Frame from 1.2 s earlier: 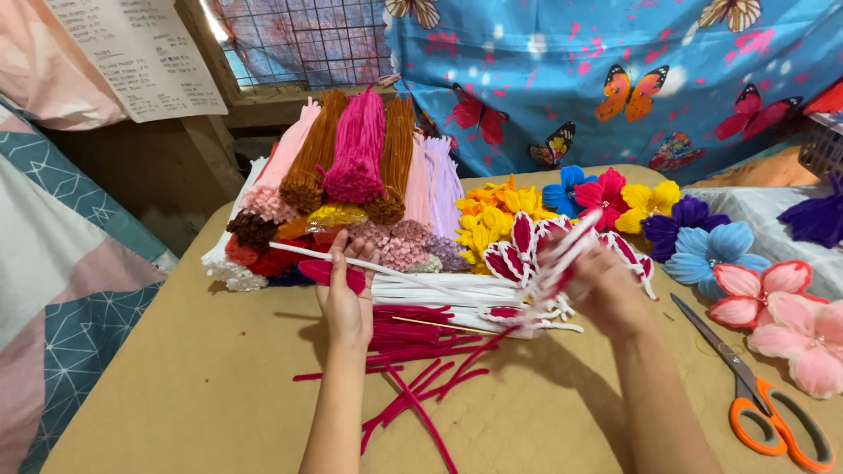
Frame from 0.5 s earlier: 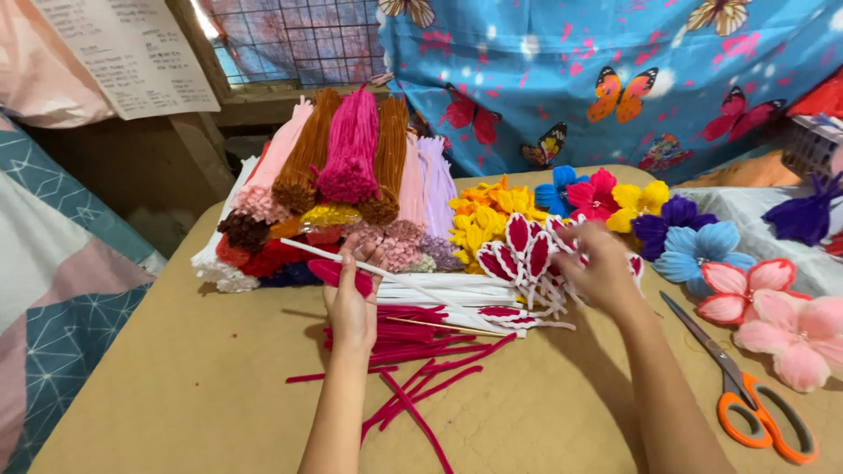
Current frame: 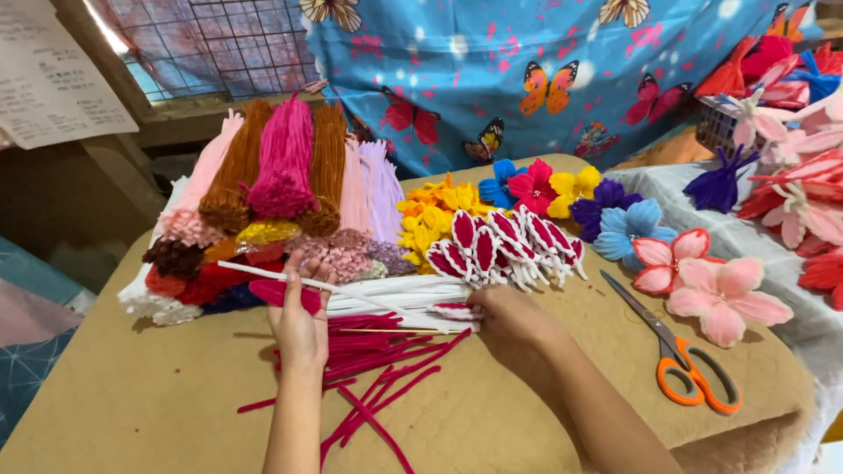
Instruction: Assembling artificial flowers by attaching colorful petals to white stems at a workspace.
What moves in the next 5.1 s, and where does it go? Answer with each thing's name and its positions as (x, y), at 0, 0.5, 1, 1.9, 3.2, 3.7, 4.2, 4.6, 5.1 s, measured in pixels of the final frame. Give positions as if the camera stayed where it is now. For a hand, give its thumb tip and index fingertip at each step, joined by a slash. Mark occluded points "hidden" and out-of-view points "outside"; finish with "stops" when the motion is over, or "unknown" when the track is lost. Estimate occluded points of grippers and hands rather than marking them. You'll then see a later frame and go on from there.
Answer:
plain crimson pipe-cleaner petal: (282, 294) (285, 293) (293, 293) (260, 297) (386, 303) (322, 302) (318, 300) (378, 299) (406, 312)
white pipe cleaner: (316, 284) (323, 286) (334, 288) (333, 283) (418, 325) (360, 304) (353, 292) (408, 318) (443, 275)
white-edged crimson petal: (456, 312) (530, 214) (504, 233) stops
left hand: (293, 274)/(296, 252) (296, 274)/(298, 253) (302, 274)/(308, 254) (261, 274)/(267, 251) (406, 287)/(417, 270) (328, 280)/(340, 264) (323, 277)/(337, 260) (402, 291)/(420, 280) (427, 313)/(443, 311)
right hand: (483, 328)/(466, 316) (538, 238)/(537, 219) (486, 264)/(482, 252) (433, 297)/(431, 291) (410, 300)/(406, 294) (400, 323)/(407, 297) (401, 326)/(402, 325) (406, 342)/(403, 340) (430, 292)/(436, 288)

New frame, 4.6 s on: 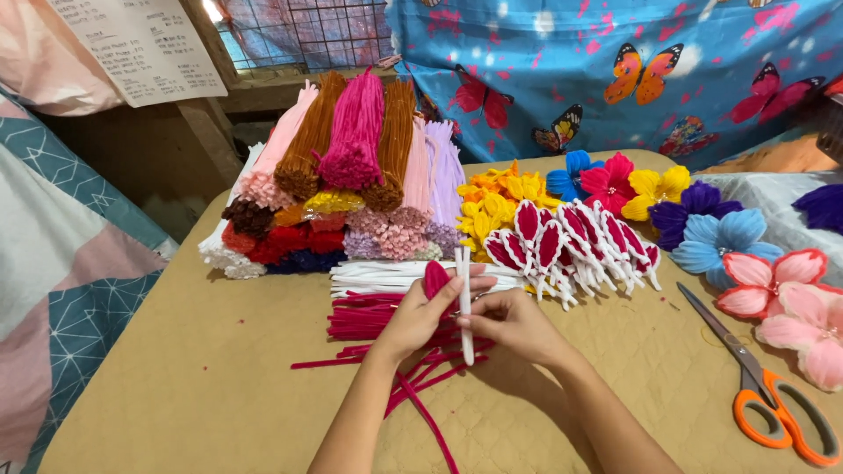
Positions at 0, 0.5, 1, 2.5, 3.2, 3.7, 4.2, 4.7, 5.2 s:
plain crimson pipe-cleaner petal: (437, 282) (462, 298) (442, 294) (455, 307) (465, 316) (466, 316) (465, 332) hidden hidden
white pipe cleaner: (465, 304) (505, 266) (475, 263) (530, 393) (485, 399) (488, 402) (496, 309) (471, 328) (545, 317)
left hand: (462, 276)/(482, 268) (484, 302)/(500, 302) (469, 296)/(488, 296) (475, 325)/(486, 328) (492, 327)/(492, 344) (486, 321)/(496, 335) (482, 334)/(497, 348) (469, 335)/(482, 349) (465, 336)/(465, 345)
right hand: (460, 328)/(456, 325) (490, 281)/(496, 278) (513, 278)/(508, 267) (484, 329)/(481, 334) (478, 314)/(477, 310) (477, 317)/(472, 312) (547, 257)/(539, 254) (549, 276)/(557, 266) (468, 337)/(460, 318)

